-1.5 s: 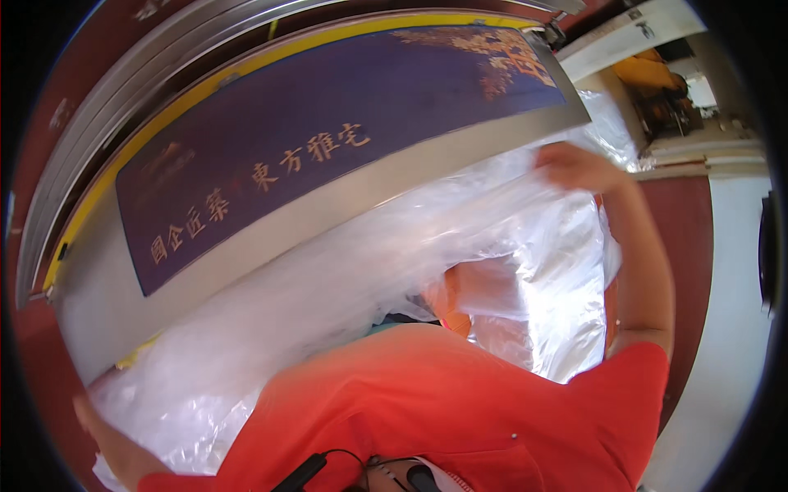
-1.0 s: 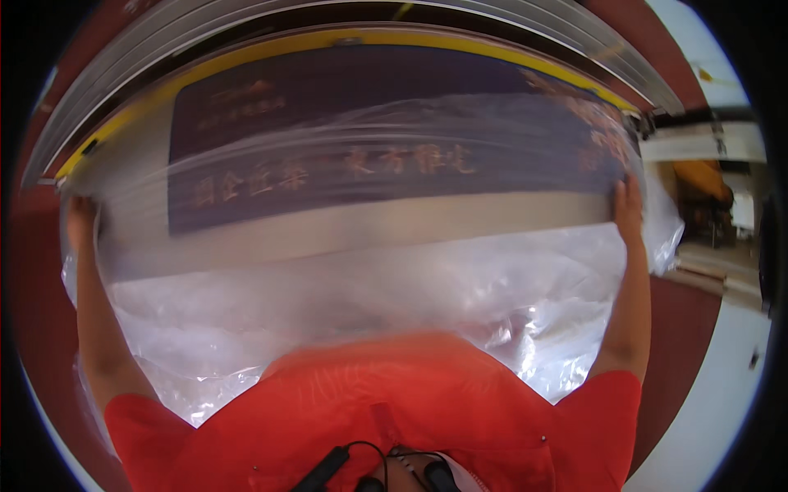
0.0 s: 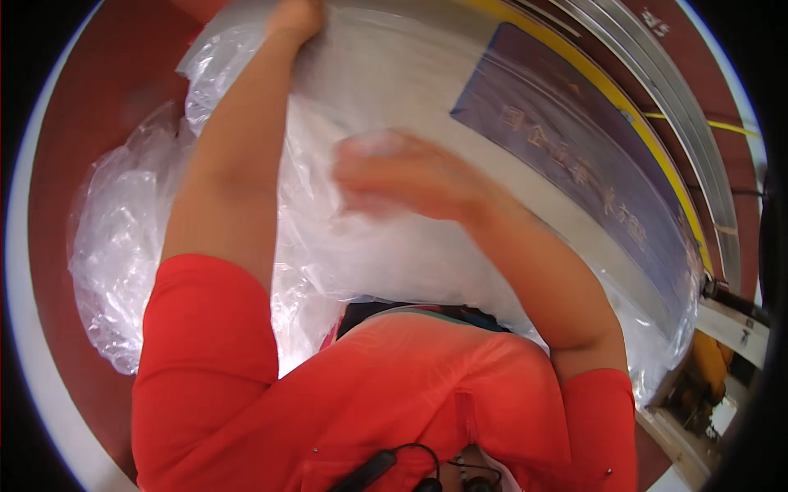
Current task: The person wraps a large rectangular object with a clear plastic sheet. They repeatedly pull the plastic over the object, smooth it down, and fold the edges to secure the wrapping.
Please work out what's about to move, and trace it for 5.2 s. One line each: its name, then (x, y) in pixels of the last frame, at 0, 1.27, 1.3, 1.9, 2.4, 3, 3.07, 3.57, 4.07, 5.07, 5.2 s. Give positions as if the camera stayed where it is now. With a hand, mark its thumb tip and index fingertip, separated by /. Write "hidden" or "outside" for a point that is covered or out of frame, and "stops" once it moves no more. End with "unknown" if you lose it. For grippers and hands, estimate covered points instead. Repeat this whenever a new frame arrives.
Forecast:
clear plastic sheet: (412, 221) (517, 233) (517, 231) (562, 258) (542, 266) (569, 253) (566, 249) (555, 252) (569, 245) (545, 179) (561, 182)
left hand: outside (242, 18)/(233, 22) (232, 24)/(223, 29) (233, 25)/(227, 28) (244, 16)/(238, 15) (239, 17)/(228, 21) (237, 18)/(227, 23) (243, 15)/(233, 17) (213, 25)/(214, 27) outside outside
right hand: (345, 174)/(355, 196) (624, 275)/(650, 259) (623, 277)/(648, 260) (671, 344)/(678, 342) (648, 345)/(665, 352) (681, 309)/(690, 310) (681, 293)/(692, 287) (672, 277)/(689, 271) (687, 261)/(690, 262) (703, 235)/(696, 245) (707, 254)/(699, 255)

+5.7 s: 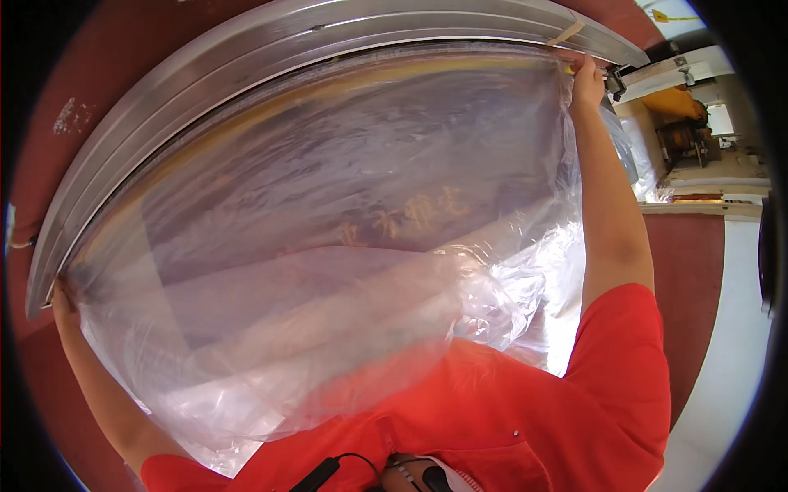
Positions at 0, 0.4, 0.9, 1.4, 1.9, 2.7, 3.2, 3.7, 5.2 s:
clear plastic sheet: (332, 234) (332, 305) (445, 319) (460, 305) (360, 289) (389, 282) (318, 305) (271, 336) (361, 362)
left hand: (52, 278)/(58, 272) (77, 412)/(78, 412) (472, 154)/(461, 139) (482, 140)/(476, 135) (103, 436)/(102, 430) (69, 329)/(65, 329) (90, 310)/(82, 310) (82, 331)/(85, 333) (81, 313)/(79, 317)
right hand: (586, 55)/(577, 62) (402, 241)/(395, 177) (402, 285)/(400, 213) (479, 246)/(491, 199) (437, 230)/(428, 206) (607, 159)/(619, 142) (565, 140)/(565, 116) (371, 375)/(325, 359) (682, 225)/(680, 217)

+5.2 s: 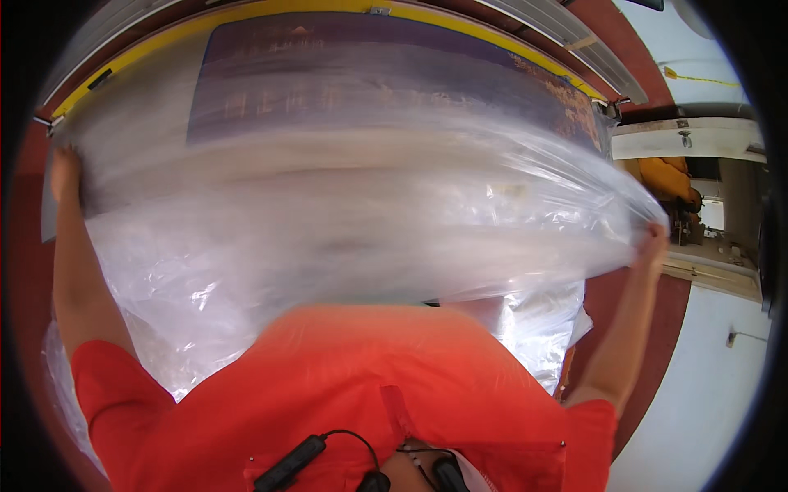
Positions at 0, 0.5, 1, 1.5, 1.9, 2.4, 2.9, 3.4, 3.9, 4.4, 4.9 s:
clear plastic sheet: (357, 203) (360, 187) (343, 187) (357, 176) (346, 143) (331, 132) (336, 136) (370, 144) (365, 159) (308, 209) (344, 194)
left hand: (69, 147)/(64, 154) (69, 152)/(65, 162) (53, 182)/(50, 185) (25, 234)/(29, 225) (75, 100)/(71, 108) (89, 88)/(87, 104) (78, 90)/(82, 88) (234, 14)/(238, 5) (166, 79)/(166, 81) (102, 106)/(96, 113) (110, 95)/(104, 100)
right hand: (653, 221)/(651, 216) (577, 186)/(585, 166) (502, 102)/(517, 79) (519, 74)/(523, 77) (554, 70)/(555, 78) (558, 65)/(556, 72) (539, 51)/(537, 59) (477, 53)/(474, 55) (493, 114)/(505, 92) (526, 256)/(519, 253) (558, 231)/(549, 229)

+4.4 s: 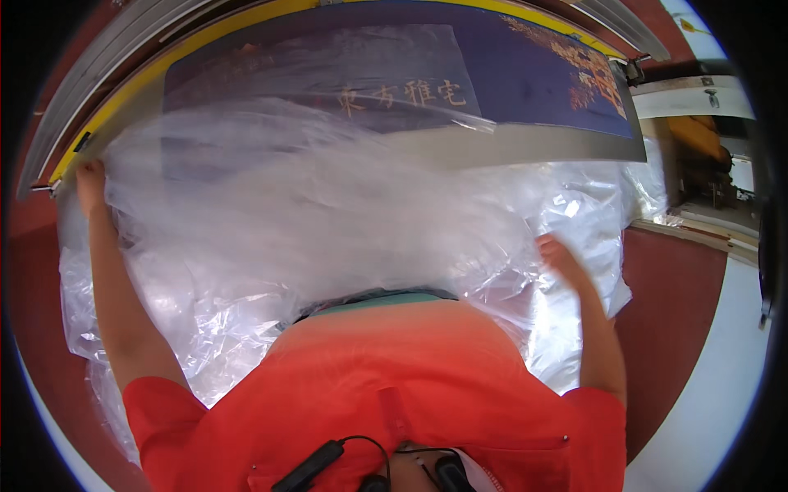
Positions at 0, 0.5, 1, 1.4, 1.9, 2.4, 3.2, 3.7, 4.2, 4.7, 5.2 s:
clear plastic sheet: (320, 209) (334, 208) (366, 177) (330, 197) (338, 200) (305, 214) (271, 203) (312, 153) (287, 161) (291, 147) (279, 243)
left hand: (94, 158)/(91, 165) (98, 148)/(94, 153) (100, 155)/(97, 159) (104, 176)/(102, 181) (103, 184)/(101, 190) (97, 223)/(98, 233) (58, 228)/(61, 224) (106, 96)/(108, 104) (101, 112)/(107, 116) (107, 99)/(118, 101) (92, 258)/(87, 260)
right hand: (550, 242)/(542, 238) (584, 213)/(573, 212) (636, 91)/(639, 59) (539, 127)/(553, 82) (539, 143)/(540, 108) (486, 82)/(491, 76) (446, 18)/(455, 22) outside/(510, 7) (522, 4)/(518, 14) outside/(512, 16) (349, 58)/(359, 69)

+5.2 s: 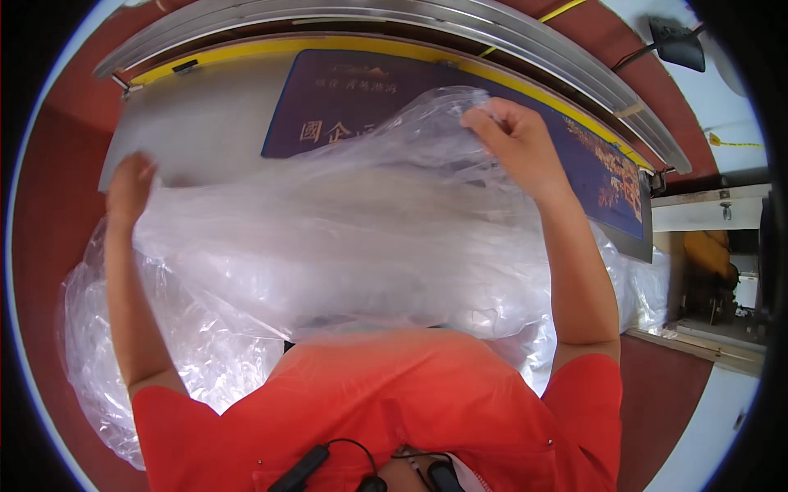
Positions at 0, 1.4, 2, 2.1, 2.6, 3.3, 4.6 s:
clear plastic sheet: (357, 234) (469, 228) (437, 213) (427, 205) (416, 211) (311, 231) (307, 241)
left hand: (152, 166)/(145, 166) (234, 28)/(231, 29) (126, 153)/(122, 152) (135, 143)/(130, 145) (133, 147)/(129, 144) (150, 116)/(146, 123) (155, 108)/(153, 112)
right hand: (475, 120)/(475, 130) (710, 325)/(710, 317) (638, 255)/(650, 256) (637, 291)/(642, 297) (629, 261)/(637, 256) (602, 173)/(604, 153) (518, 232)/(511, 205)

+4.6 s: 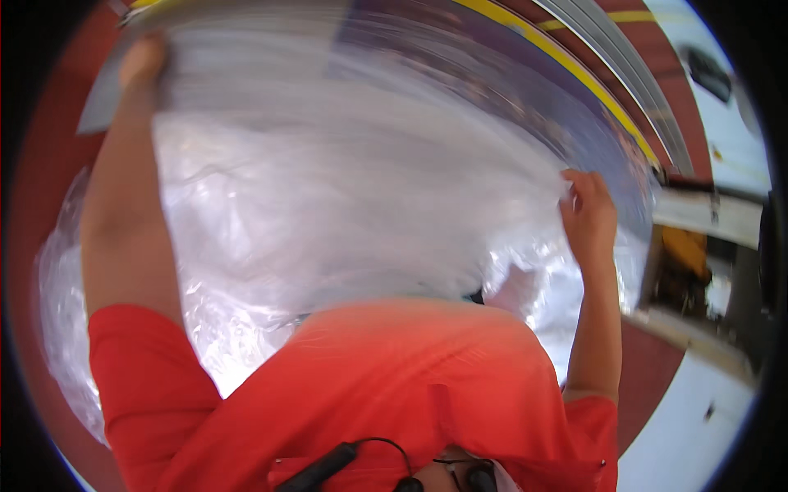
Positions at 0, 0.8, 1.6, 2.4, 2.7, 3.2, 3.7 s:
clear plastic sheet: (357, 184) (477, 169) (458, 162) (455, 121) (452, 118) (446, 119) (475, 149)
left hand: (159, 30)/(153, 37) (153, 40)/(142, 51) (69, 82)/(84, 75) outside outside outside outside
right hand: (572, 202)/(571, 177) (626, 238)/(636, 235) (592, 131)/(598, 124) (622, 108)/(621, 119) (629, 118)/(623, 126) (618, 106)/(609, 112) (567, 86)/(561, 91)

